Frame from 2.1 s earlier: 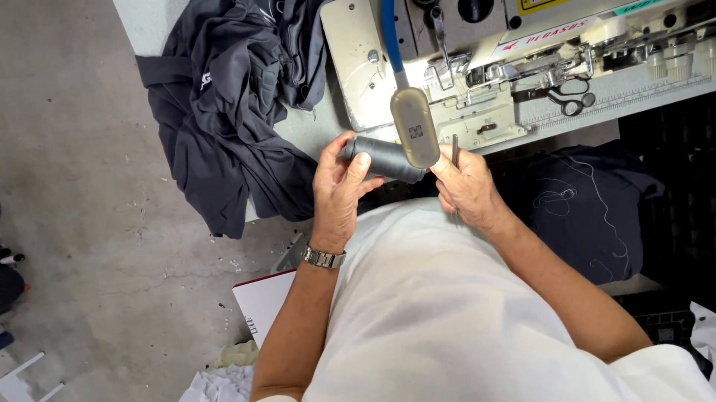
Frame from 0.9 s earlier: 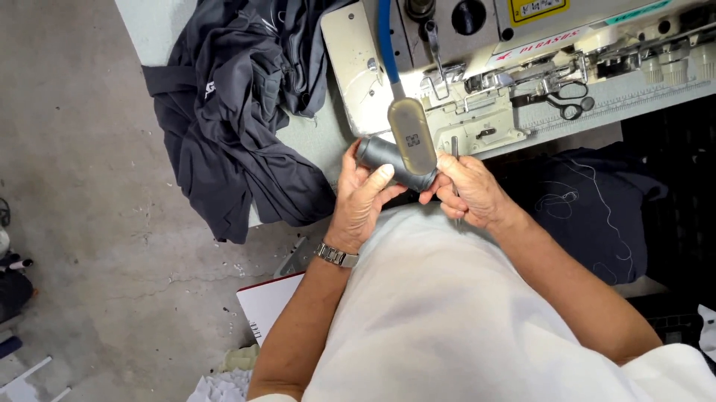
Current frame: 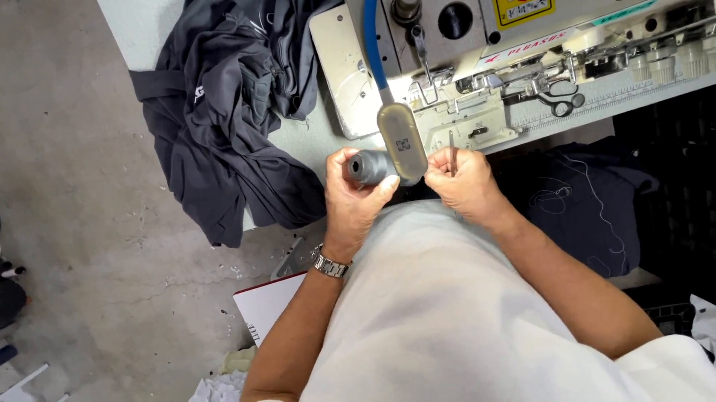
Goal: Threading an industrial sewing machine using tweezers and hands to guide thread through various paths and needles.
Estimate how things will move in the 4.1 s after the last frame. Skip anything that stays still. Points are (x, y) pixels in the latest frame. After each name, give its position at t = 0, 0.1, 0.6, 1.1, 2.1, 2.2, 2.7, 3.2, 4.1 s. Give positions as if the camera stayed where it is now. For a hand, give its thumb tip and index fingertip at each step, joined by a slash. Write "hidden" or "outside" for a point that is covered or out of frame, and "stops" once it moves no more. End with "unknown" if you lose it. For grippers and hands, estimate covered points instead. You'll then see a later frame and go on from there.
dark grey thread spool: (378, 169) (378, 168) (382, 169) (384, 175) (382, 173) (382, 173) (384, 176) (389, 171) (397, 183)
metal tweezers: (453, 165) (456, 164) (454, 165) (450, 165) (449, 169) (449, 169) (448, 178) (446, 184) (452, 172)
left hand: (395, 177)/(358, 152) (390, 174)/(355, 153) (382, 161)/(356, 155) (405, 184)/(366, 162) (397, 174)/(359, 154) (395, 172)/(361, 156) (389, 161)/(365, 155) (381, 158)/(365, 128) (419, 182)/(394, 139)
right hand: (432, 173)/(430, 175) (433, 172)/(431, 173) (430, 166)/(427, 174) (427, 175)/(429, 178) (427, 180)/(428, 185) (426, 179)/(428, 185) (425, 184)/(424, 187) (412, 194)/(408, 177) (418, 180)/(419, 148)

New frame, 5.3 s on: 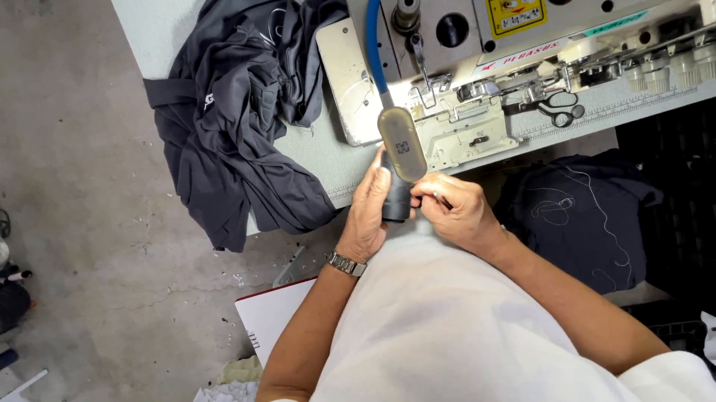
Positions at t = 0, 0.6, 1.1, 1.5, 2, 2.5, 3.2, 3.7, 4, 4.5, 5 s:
dark grey thread spool: (395, 190) (394, 194) (391, 191) (391, 184) (397, 190) (394, 185) (391, 183) (354, 192) (334, 190) (358, 186) (344, 182)
metal tweezers: (441, 200) (443, 189) (435, 196) (439, 197) (443, 198) (454, 181) (438, 198) (480, 186) (537, 178) (571, 182) (578, 178)
left hand: (388, 169)/(386, 144) (377, 188)/(401, 152) (374, 186)/(399, 154) (379, 182)/(376, 141) (387, 183)/(385, 145) (383, 180)/(389, 145) (389, 179)/(383, 142) (355, 175)/(359, 178) (340, 177)/(339, 178) (355, 182)/(362, 176) (341, 178)/(343, 167)
right hand: (423, 192)/(411, 193) (429, 180)/(429, 176) (415, 185)/(414, 188) (412, 191)/(410, 194) (421, 193)/(421, 198) (428, 182)/(427, 178) (418, 193)/(419, 198) (458, 183)/(458, 187) (520, 174)/(521, 183) (551, 177)/(548, 180) (563, 177)/(561, 185)

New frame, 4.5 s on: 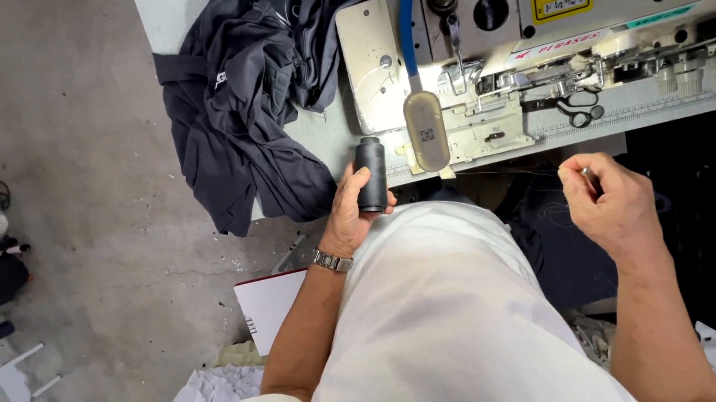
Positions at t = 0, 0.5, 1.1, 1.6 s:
dark grey thread spool: (371, 175) (356, 170) (367, 171) (375, 173)
metal tweezers: (592, 182) (597, 179) (606, 176) hidden
left hand: (369, 171)/(375, 165) (354, 166)/(356, 156) (363, 172)/(367, 152) (367, 174)/(376, 163)
right hand: (571, 176)/(568, 179) (582, 177)/(579, 185) (593, 180)/(588, 179) (425, 183)/(423, 154)

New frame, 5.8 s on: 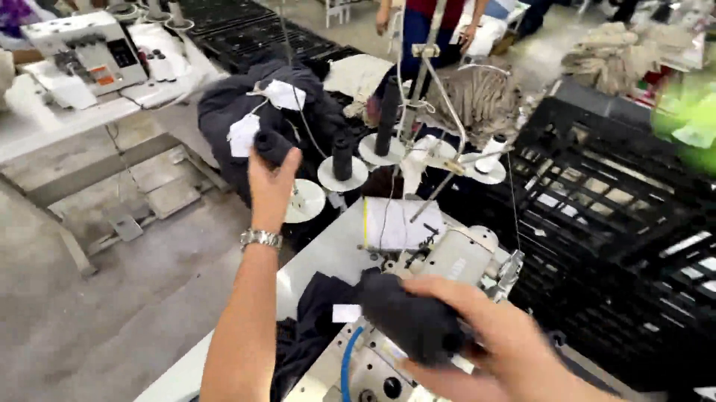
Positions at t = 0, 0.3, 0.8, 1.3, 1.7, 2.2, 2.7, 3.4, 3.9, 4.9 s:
dark grey thread spool: (412, 316) (324, 205) (299, 163) (297, 189) stops
dark grey thread spool: (275, 151) (221, 172) (209, 231) (217, 246) (229, 257) (216, 294) (217, 213) (202, 211) (132, 319) hidden
metal tweezers: hidden hidden hidden hidden (311, 233) (281, 230) (300, 212) (304, 187) (315, 181) (372, 253)
left hand: (297, 152)/(281, 139) (239, 171)/(225, 163) (225, 227)/(216, 221) (236, 249)/(230, 235) (248, 267)/(243, 248) (242, 303)/(236, 281) (224, 193)/(230, 208) (207, 191)/(215, 204) (134, 327)/(136, 298) (292, 258)/(285, 229)
right hand: (379, 351)/(381, 278) (299, 223)/(320, 195) (276, 165)/(294, 156) (280, 192)/(289, 179) (286, 239)/(288, 243) (245, 233)/(245, 245) (257, 206)/(278, 214) (263, 178)/(301, 182) (294, 178)/(312, 198) (339, 220)/(339, 244)

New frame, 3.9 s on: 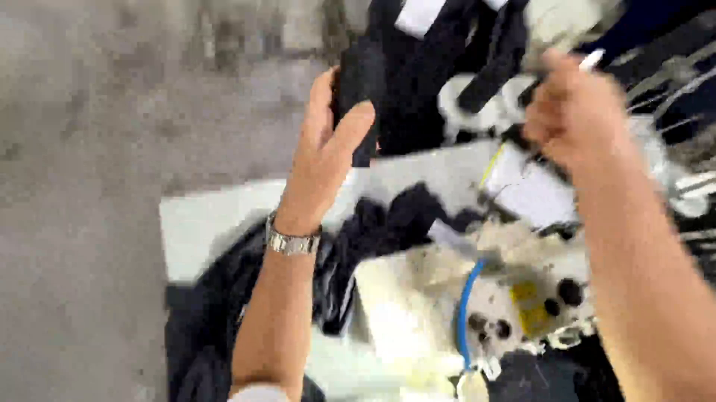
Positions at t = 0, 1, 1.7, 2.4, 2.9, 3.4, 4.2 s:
metal tweezers: (582, 73) (652, 195) (610, 229) (631, 172) (698, 144) (680, 116) outside
left hand: (366, 111)/(364, 84) (538, 143)/(566, 105) (604, 121)/(590, 140) (588, 112)/(615, 121) (619, 70)/(621, 75) outside outside
right hand: (553, 54)/(563, 90) (638, 133)/(610, 161) (593, 179)/(571, 201) (633, 119)/(591, 107) (690, 99)/(665, 96) (680, 75)/(684, 58) outside

